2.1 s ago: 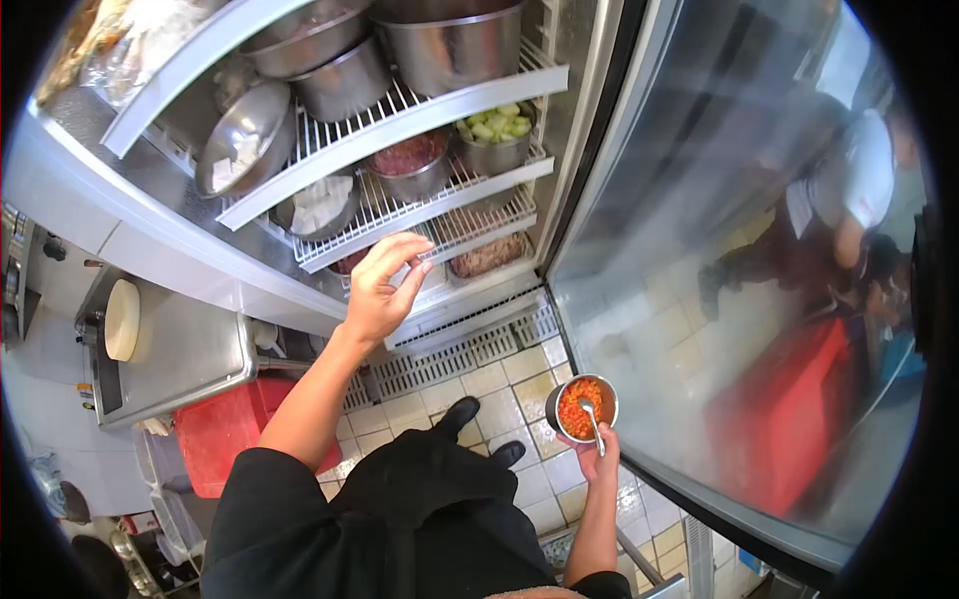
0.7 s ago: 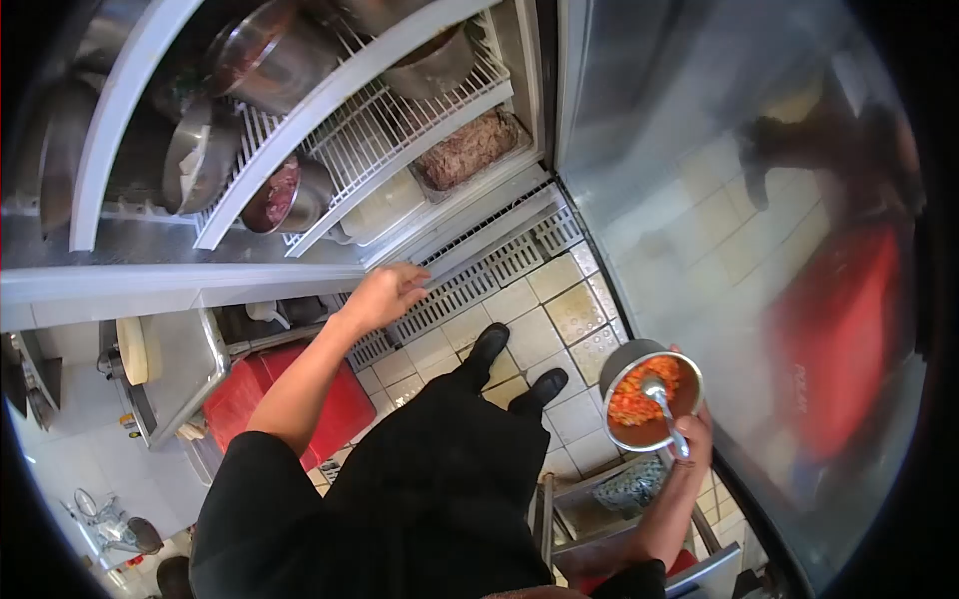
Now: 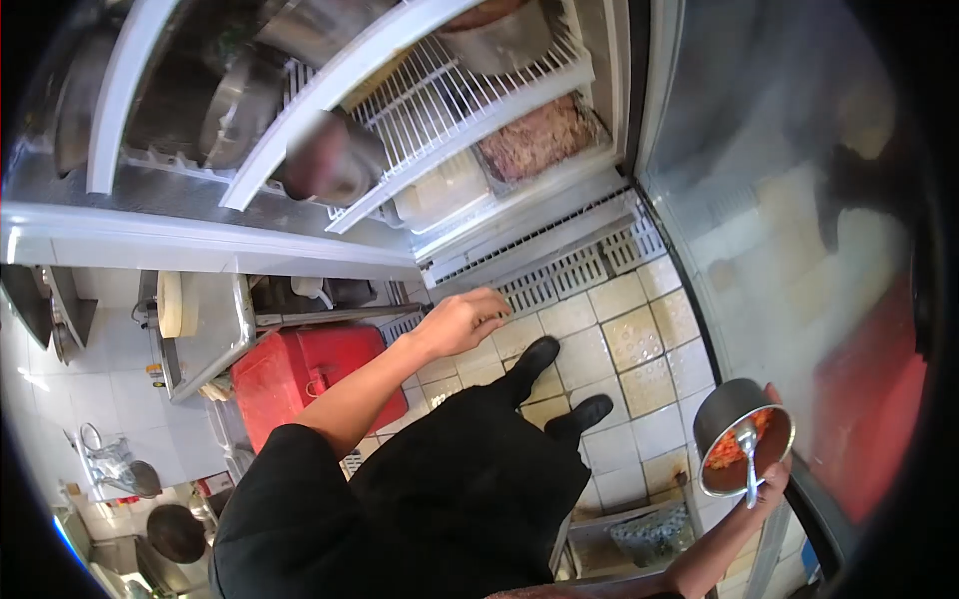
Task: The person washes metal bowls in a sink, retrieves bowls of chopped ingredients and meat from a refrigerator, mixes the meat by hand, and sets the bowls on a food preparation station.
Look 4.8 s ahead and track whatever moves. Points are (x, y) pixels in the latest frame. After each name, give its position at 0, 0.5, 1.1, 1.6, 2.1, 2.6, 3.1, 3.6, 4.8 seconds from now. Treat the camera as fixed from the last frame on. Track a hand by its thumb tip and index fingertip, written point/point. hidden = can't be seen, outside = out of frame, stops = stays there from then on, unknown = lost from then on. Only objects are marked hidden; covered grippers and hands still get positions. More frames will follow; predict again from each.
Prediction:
small steel pot of chopped red peppers with spoon: (743, 440) (747, 438) (749, 449) (739, 470) (736, 480) (732, 498) (736, 487) (728, 477) (734, 493)
small steel pot of pale meat: (494, 30) (494, 30) (469, 59) (397, 104) stops
left hand: (497, 320)/(508, 305) (491, 77)/(454, 24) (441, 80)/(429, 73) (374, 138)/(367, 120) unknown
right hand: (770, 469)/(768, 390) (774, 469)/(774, 418) (777, 487)/(770, 440) (764, 516)/(760, 455) (761, 524)/(754, 471) (763, 543)/(751, 478) (764, 535)/(752, 472) (751, 522)/(747, 466) (747, 534)/(756, 479)

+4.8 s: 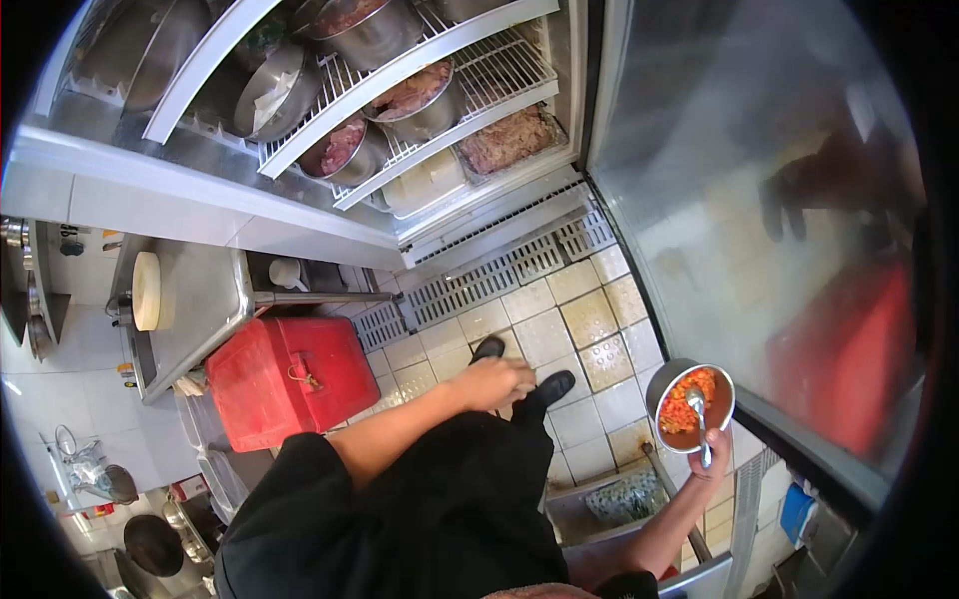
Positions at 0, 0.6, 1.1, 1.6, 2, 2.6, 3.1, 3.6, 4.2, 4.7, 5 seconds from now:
small steel pot of chopped red peppers with spoon: (691, 406) (617, 558) outside outside outside outside outside outside outside (780, 598) hidden
glass refrigerator door: (757, 217) (757, 217) (803, 423) hidden hidden hidden hidden hidden hidden hidden hidden
left hand: (520, 396)/(531, 383) (647, 585)/(669, 586) (733, 565)/(768, 569) outside outside outside outside outside unknown
right hand: (711, 435)/(708, 396) (609, 581)/(618, 555) outside outside outside outside unknown

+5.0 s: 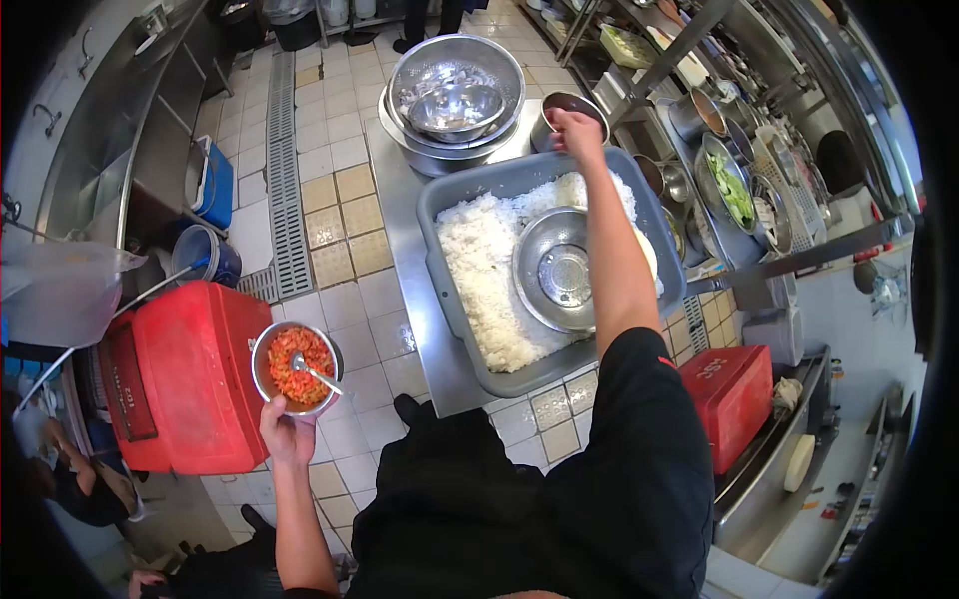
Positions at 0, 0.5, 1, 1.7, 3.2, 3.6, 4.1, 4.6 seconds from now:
small steel pot of chopped red peppers with spoon: (297, 368) (313, 206) (272, 132) (381, 7) outside outside hidden hidden
left hand: (278, 398)/(282, 361) (280, 228)/(307, 199) (247, 133)/(271, 128) (362, 2)/(380, 8) outside outside outside (595, 19)/(596, 23)
right hand: (554, 111)/(552, 116) (482, 117)/(490, 125) (564, 116)/(569, 122) (541, 126)/(542, 136) (608, 14)/(614, 25) (583, 16)/(583, 24) (544, 3)/(541, 8) (561, 0)/(558, 14)

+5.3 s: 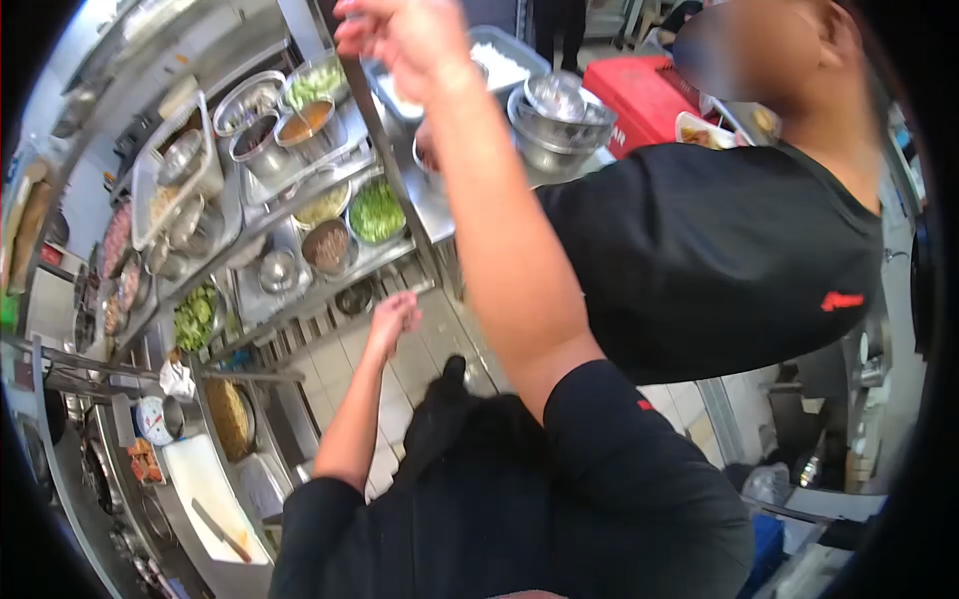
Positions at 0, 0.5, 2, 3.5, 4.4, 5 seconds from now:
small shallow steel bowl: (556, 97) (556, 97) (580, 71) (564, 110) stops
medium steel pot of sliced raw meat: (430, 150) (449, 154) (521, 57) (520, 0) outside outside
left hand: (413, 299)/(416, 295) (437, 168)/(439, 179) (529, 62)/(527, 57) (526, 2)/outside outside outside
right hand: outside (519, 67)/(521, 58) (595, 66)/(600, 67) outside outside outside

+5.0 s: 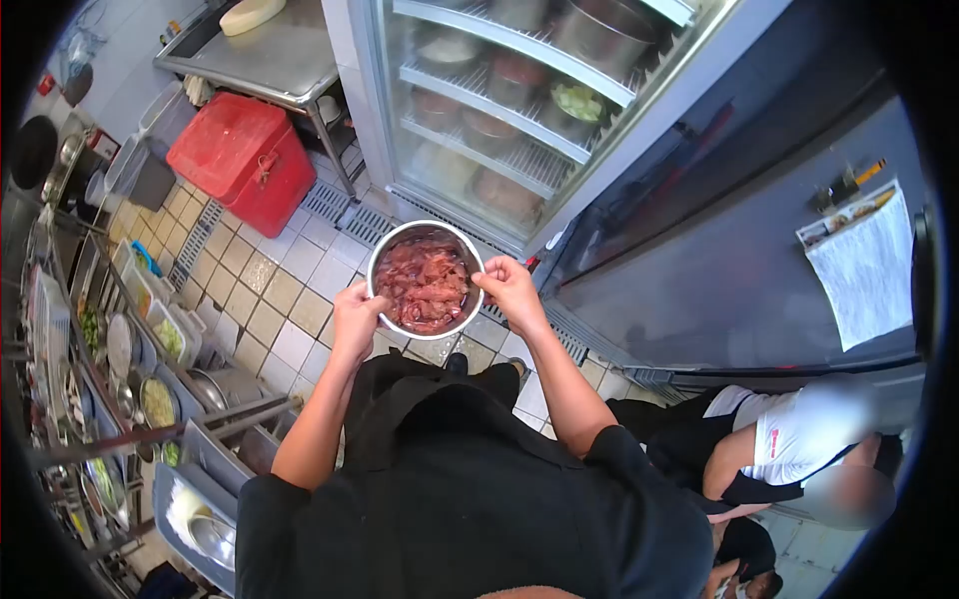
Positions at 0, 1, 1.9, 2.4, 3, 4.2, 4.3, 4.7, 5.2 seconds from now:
glass refrigerator door: (517, 105) (501, 113) (522, 242) (579, 368) stops
large deep steel pot of red meat: (607, 30) (607, 30) (607, 30) (614, 30) (597, 56) (447, 131) (443, 141) (431, 202) (365, 229)
medium steel pot of sliced raw meat: (426, 280) (383, 304) (331, 380) (322, 364) (450, 229) (534, 154) stops
left hand: (385, 302)/(388, 297) (373, 63)/(371, 54) (292, 275)/(317, 250) (573, 26)/(572, 4) (563, 6)/(560, 1) (402, 116)/(408, 101) (398, 126)/(406, 112) (386, 171)/(395, 158) (317, 215)/(345, 198)
right hand: (473, 279)/(483, 273) (360, 334)/(374, 332) (306, 399)/(310, 401) (296, 374)/(297, 377) (434, 244)/(436, 246) (540, 153)/(541, 159) (525, 159)/(524, 165) (440, 226)/(436, 229) (331, 252)/(354, 252)

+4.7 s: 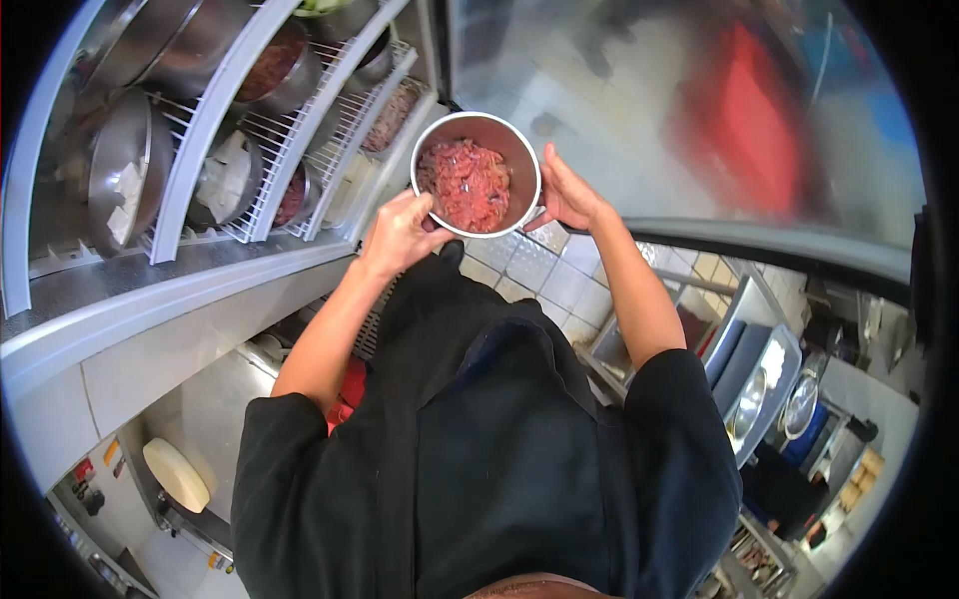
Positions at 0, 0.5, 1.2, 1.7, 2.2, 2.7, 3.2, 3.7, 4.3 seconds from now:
large deep steel pot of red meat: (475, 175) (531, 316) (558, 402) (610, 419) (651, 397) (707, 360) (762, 278) (788, 228) (821, 235)
left hand: (450, 232)/(434, 219) (503, 323)/(466, 292) (517, 385)/(523, 360) (562, 385)/(576, 344) (597, 367)/(606, 323) (649, 337)/(661, 300) (712, 252)/(724, 224) (747, 205)/(753, 195) (795, 203)/(795, 209)
right hand: (532, 158)/(509, 170) (541, 299)/(532, 272) (521, 356)/(527, 337) (573, 366)/(584, 345) (628, 373)/(625, 362) (670, 335)/(674, 327) (734, 270)/(738, 255) (754, 224)/(752, 219) (801, 219)/(799, 216)

